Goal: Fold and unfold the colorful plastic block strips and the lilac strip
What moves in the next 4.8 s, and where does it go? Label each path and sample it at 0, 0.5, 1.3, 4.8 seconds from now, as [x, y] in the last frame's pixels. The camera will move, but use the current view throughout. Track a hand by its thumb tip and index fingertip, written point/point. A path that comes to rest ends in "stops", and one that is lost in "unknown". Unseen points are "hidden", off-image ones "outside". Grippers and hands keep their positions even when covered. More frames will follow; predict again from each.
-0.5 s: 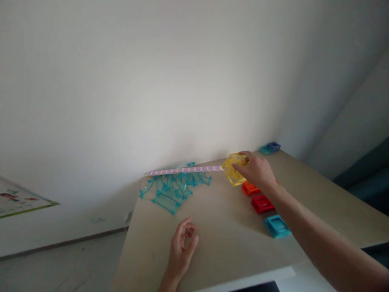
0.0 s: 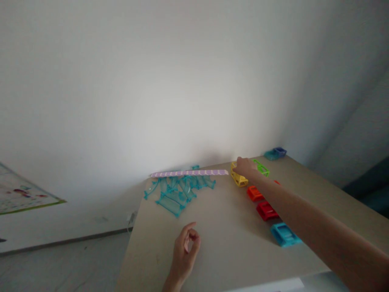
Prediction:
lilac segmented twist strip: [189, 173] [189, 173] [189, 173] [218, 227]
left hand: [199, 238]/[197, 225] [198, 237]/[200, 232] [196, 236]/[198, 234] [206, 265]/outside
right hand: [234, 163]/[237, 160] [206, 215]/[205, 217] [217, 180]/[218, 172] [215, 257]/[209, 239]

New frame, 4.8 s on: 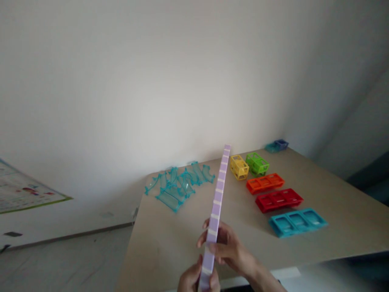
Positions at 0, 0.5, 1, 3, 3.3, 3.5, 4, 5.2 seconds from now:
lilac segmented twist strip: [215, 219] [253, 226] [254, 235] [260, 273] [264, 251] [263, 247] [255, 276] [228, 278]
left hand: [202, 255]/[209, 280] [189, 250]/[204, 268] [194, 255]/[202, 254] unknown
right hand: [209, 248]/[205, 231] [203, 252]/[208, 239] [208, 250]/[211, 248] [209, 276]/[207, 258] [213, 273]/[209, 257] [214, 268]/[212, 257] [214, 271]/[220, 267] [212, 281]/[205, 261]

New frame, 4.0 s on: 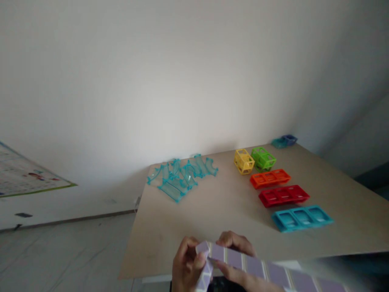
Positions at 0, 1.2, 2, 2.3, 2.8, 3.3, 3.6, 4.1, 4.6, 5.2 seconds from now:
lilac segmented twist strip: [258, 268] [230, 268] [260, 254] [222, 270] [205, 235] [198, 239] [198, 254] [204, 246] [210, 245] [206, 263]
left hand: [202, 252]/[201, 254] [190, 250]/[204, 245] unknown
right hand: [217, 261]/[223, 258] [215, 271]/[208, 252] [232, 262]/[227, 256] [225, 278]/[213, 264] [214, 247]/[208, 256] [208, 251]/[207, 273] [210, 256]/[210, 282] [213, 254]/[220, 270] [212, 257]/[216, 266] [205, 271]/[210, 289]

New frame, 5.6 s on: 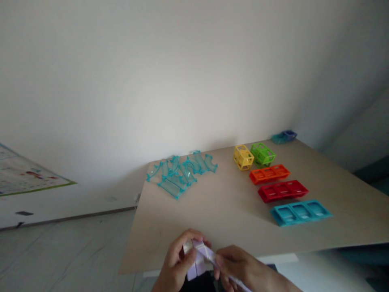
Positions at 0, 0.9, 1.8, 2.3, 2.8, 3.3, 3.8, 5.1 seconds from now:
lilac segmented twist strip: [205, 254] [234, 269] [204, 245] [198, 250] [202, 247] [204, 253] stops
left hand: [196, 249]/[202, 242] [199, 257]/[207, 257] [192, 240]/[200, 231] [190, 233]/[198, 231] [204, 246]/[206, 238] [201, 242]/[201, 246] [201, 240]/[202, 240] [203, 232]/[205, 229]

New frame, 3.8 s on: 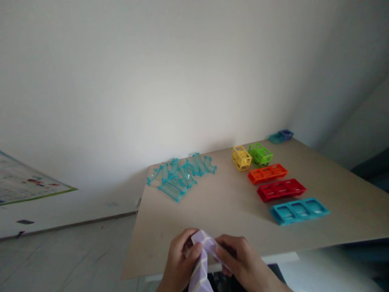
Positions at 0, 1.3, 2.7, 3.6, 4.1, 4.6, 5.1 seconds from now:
lilac segmented twist strip: [203, 253] [205, 253] [217, 255] [208, 243] [207, 251] [204, 262] [209, 256]
left hand: [201, 241]/[202, 241] [203, 233]/[204, 230] [213, 264]/[223, 261] [210, 242]/[204, 225] [211, 262]/[209, 237] [190, 229]/[209, 241] [195, 251]/[208, 236]
right hand: [213, 244]/[212, 255] [209, 254]/[202, 252] [220, 242]/[213, 236] [216, 246]/[212, 233] [212, 248]/[216, 245] [214, 241]/[217, 249] [213, 240]/[216, 243]

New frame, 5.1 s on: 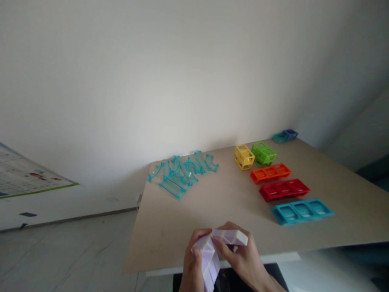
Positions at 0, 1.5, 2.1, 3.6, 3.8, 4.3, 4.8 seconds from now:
lilac segmented twist strip: [211, 254] [207, 264] [209, 261] [209, 268] [208, 263] [211, 269] [200, 254]
left hand: [197, 249]/[209, 234] [198, 226]/[215, 249] [193, 224]/[213, 237] [188, 234]/[207, 248] [183, 234]/[203, 240] [186, 246]/[212, 256] [186, 222]/[203, 231]
right hand: [215, 239]/[218, 241] [225, 259]/[218, 253] [226, 257]/[222, 248] [226, 270]/[220, 253] [231, 273]/[226, 246] [233, 269]/[231, 266] [222, 219]/[216, 219]

